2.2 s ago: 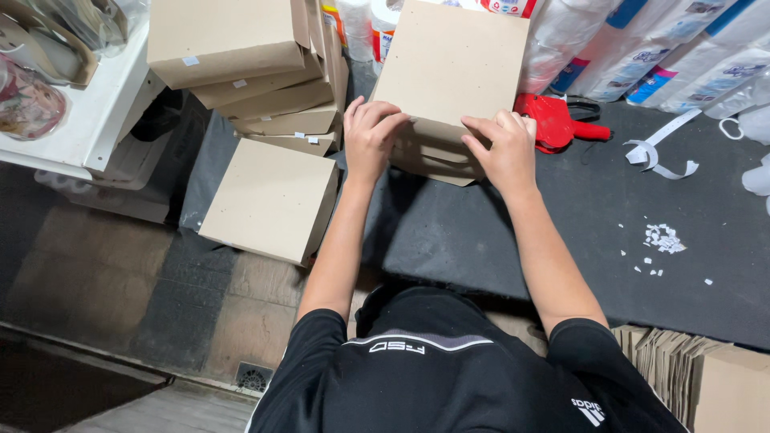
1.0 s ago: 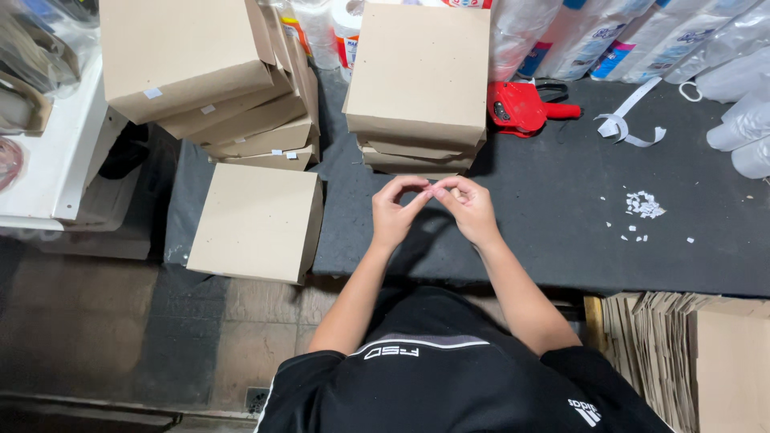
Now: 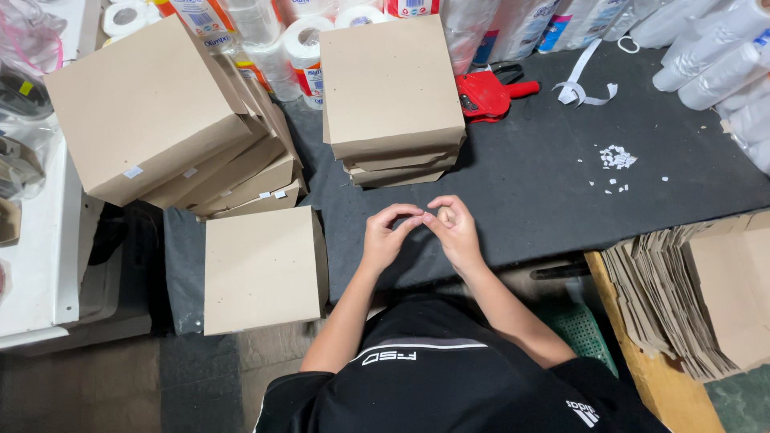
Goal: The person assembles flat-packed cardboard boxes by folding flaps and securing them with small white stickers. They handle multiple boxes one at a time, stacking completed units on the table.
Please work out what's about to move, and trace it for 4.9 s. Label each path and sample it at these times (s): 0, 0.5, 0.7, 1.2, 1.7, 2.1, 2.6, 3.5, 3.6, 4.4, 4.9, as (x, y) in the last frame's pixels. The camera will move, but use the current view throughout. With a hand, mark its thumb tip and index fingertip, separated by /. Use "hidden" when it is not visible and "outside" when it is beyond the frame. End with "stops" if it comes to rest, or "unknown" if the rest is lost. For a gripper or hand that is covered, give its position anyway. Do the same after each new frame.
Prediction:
small white sticker: (425, 214) (438, 227) (451, 228) (491, 218) (541, 203) (582, 187) (613, 175) (613, 163) (613, 163) hidden hidden
left hand: (421, 219)/(421, 212) (439, 228)/(434, 222) (451, 230)/(451, 229) (494, 218)/(491, 221) (546, 207)/(547, 200) (590, 185)/(594, 183) (615, 174)/(615, 174) (608, 161)/(610, 156) (604, 159)/(609, 154) (597, 145)/(613, 143) (571, 169)/(582, 165)
right hand: (425, 215)/(429, 206) (439, 226)/(440, 225) (453, 228)/(454, 228) (490, 216)/(492, 215) (533, 209)/(536, 207) (575, 192)/(572, 188) (609, 179)/(604, 179) (619, 168)/(618, 165) (622, 168)/(618, 164) (613, 174)/(610, 167) (589, 169)/(580, 169)

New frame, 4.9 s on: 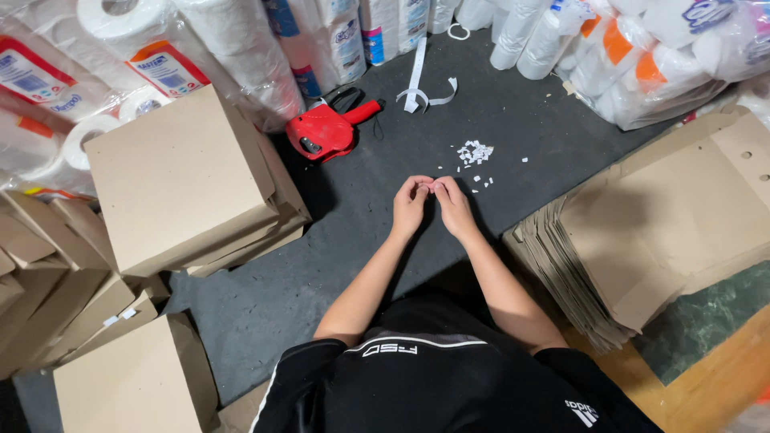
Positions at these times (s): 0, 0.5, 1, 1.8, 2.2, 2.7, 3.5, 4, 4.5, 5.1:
brown cardboard box: (132, 382) (132, 382) (132, 382) (132, 382) (132, 382) (148, 392) (173, 402) (250, 319) (270, 303) (266, 296)
small white sticker: hidden hidden hidden hidden hidden hidden outside (168, 366) (187, 345) (188, 342)
left hand: (424, 186)/(433, 179) (380, 212)/(376, 201) (371, 215)/(367, 204) (288, 297)/(287, 289) (175, 388)/(170, 381) outside outside (182, 416)/(127, 391) (215, 373)/(170, 339) (208, 371)/(163, 337)
right hand: (438, 183)/(432, 184) (393, 202)/(386, 199) (391, 192)/(388, 187) (288, 277)/(279, 277) (216, 356)/(203, 349) (190, 408)/(171, 376) (198, 353)/(173, 349) (276, 288)/(259, 278) (195, 345)/(185, 326) (190, 342)/(186, 342)

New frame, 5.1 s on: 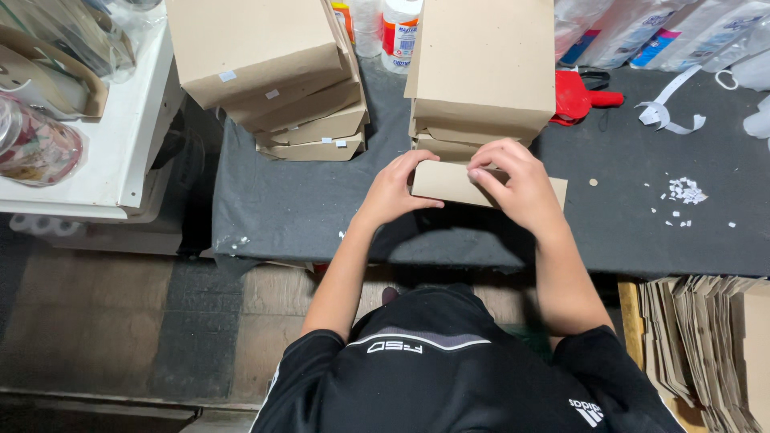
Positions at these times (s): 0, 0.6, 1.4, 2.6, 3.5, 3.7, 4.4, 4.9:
brown cardboard box: (487, 186) (466, 199) (458, 204) stops
small white sticker: (472, 172) (473, 220) (437, 231) (488, 224) (575, 206) (597, 211) (673, 208) hidden
left hand: (442, 210)/(436, 160) (432, 248)/(427, 221) (435, 244)/(434, 230) (481, 229)/(486, 227) (577, 208)/(576, 209) (600, 211)/(602, 208) (635, 223)/(646, 210) (634, 223)/(641, 215)
right hand: (471, 173)/(471, 170) (459, 244)/(476, 222) (441, 227)/(437, 223) (493, 224)/(487, 228) (580, 207)/(570, 214) (595, 211)/(589, 217) (675, 208)/(668, 214) (677, 210)/(674, 200)

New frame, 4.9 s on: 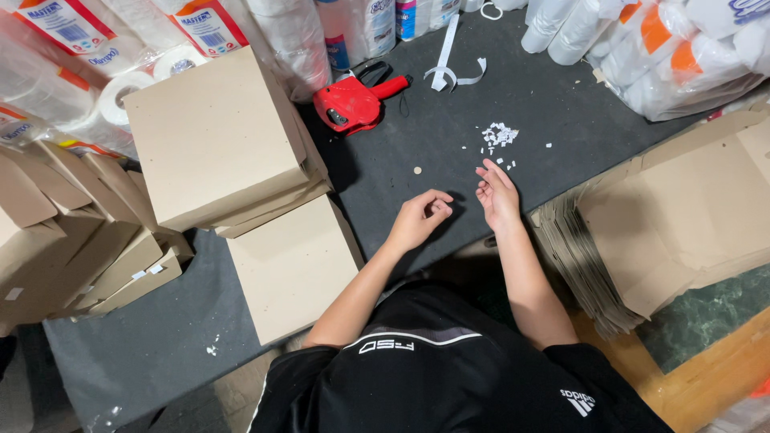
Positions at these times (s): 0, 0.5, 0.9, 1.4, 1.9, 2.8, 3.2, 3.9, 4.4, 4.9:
brown cardboard box: (22, 235) (22, 235) (22, 235) (22, 235) (22, 235) (2, 234) outside (192, 272) (226, 296) (237, 299)
small white sticker: outside outside outside outside outside outside outside (59, 369) (175, 350) (208, 348)
left hand: (448, 213)/(451, 202) (410, 222)/(412, 209) (355, 242)/(353, 230) (275, 283)/(272, 275) (113, 347)/(106, 343) outside outside outside (181, 389)/(108, 381) (216, 376)/(157, 359)
right hand: (489, 171)/(486, 160) (436, 182)/(425, 176) (378, 207)/(366, 209) (307, 250)/(299, 254) (203, 302)/(194, 293) (32, 266)/outside (17, 286)/outside (195, 306)/(175, 251) (203, 350)/(187, 325) (212, 345)/(200, 334)

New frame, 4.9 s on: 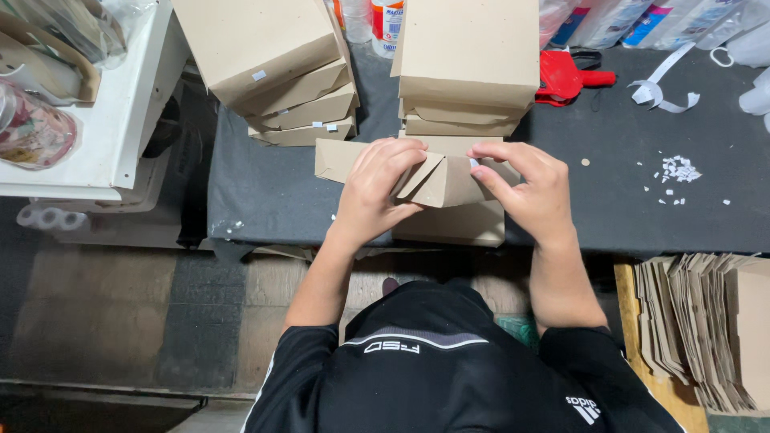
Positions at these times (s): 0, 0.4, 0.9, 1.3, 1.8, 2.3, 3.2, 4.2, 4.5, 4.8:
brown cardboard box: (415, 172) (412, 174) (415, 173) (415, 176) (415, 177) (417, 176) (459, 180) (448, 181) stops
small white sticker: (474, 162) (469, 163) (474, 166) (474, 170) (474, 173) (503, 169) (522, 171) (487, 178) (449, 203) (443, 211)
left hand: (438, 200)/(428, 151) (436, 200)/(426, 153) (437, 202)/(428, 154) (437, 205)/(430, 158) (440, 213)/(430, 162) (421, 216)/(406, 156) (413, 223)/(401, 204) (394, 227)/(416, 200) (444, 211)/(450, 201) (443, 211)/(448, 203)
right hand: (473, 164)/(474, 148) (470, 162)/(470, 156) (487, 155)/(479, 148) (482, 165)/(482, 158) (480, 162)/(467, 148) (518, 164)/(498, 153) (524, 171)/(527, 160) (491, 181)/(493, 171) (454, 208)/(454, 195) (442, 219)/(442, 209)

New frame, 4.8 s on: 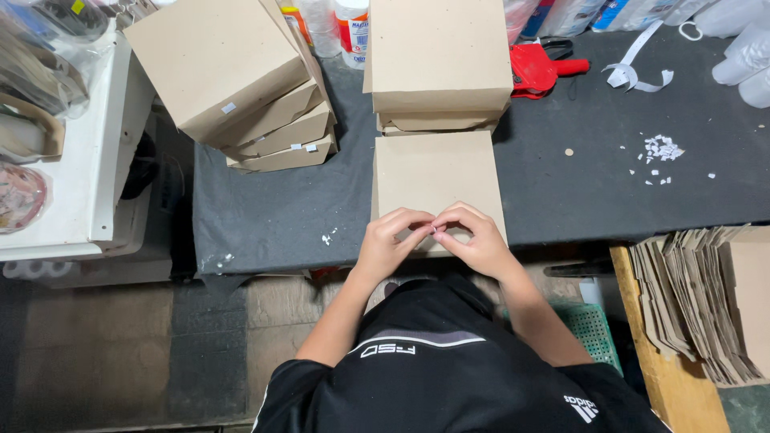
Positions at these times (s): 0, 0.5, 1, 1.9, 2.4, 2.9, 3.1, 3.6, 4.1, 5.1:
small white sticker: (433, 227) (429, 234) (444, 234) (503, 216) (533, 190) (566, 186) (574, 189) (577, 192) (582, 191) (642, 168)
left hand: (433, 228)/(437, 220) (426, 238)/(428, 234) (442, 234)/(445, 233) (507, 220)/(506, 213) (539, 193)/(539, 185) (572, 192)/(577, 188) (581, 194)/(587, 190) (582, 198)/(590, 194) (584, 190)/(594, 178) (606, 213)/(616, 199)
right hand: (433, 234)/(432, 225) (430, 239)/(433, 223) (444, 238)/(445, 235) (507, 217)/(510, 213) (531, 199)/(537, 180) (563, 187)/(567, 178) (570, 189)/(574, 181) (572, 194)/(566, 185) (578, 189)/(577, 183) (632, 187)/(643, 171)

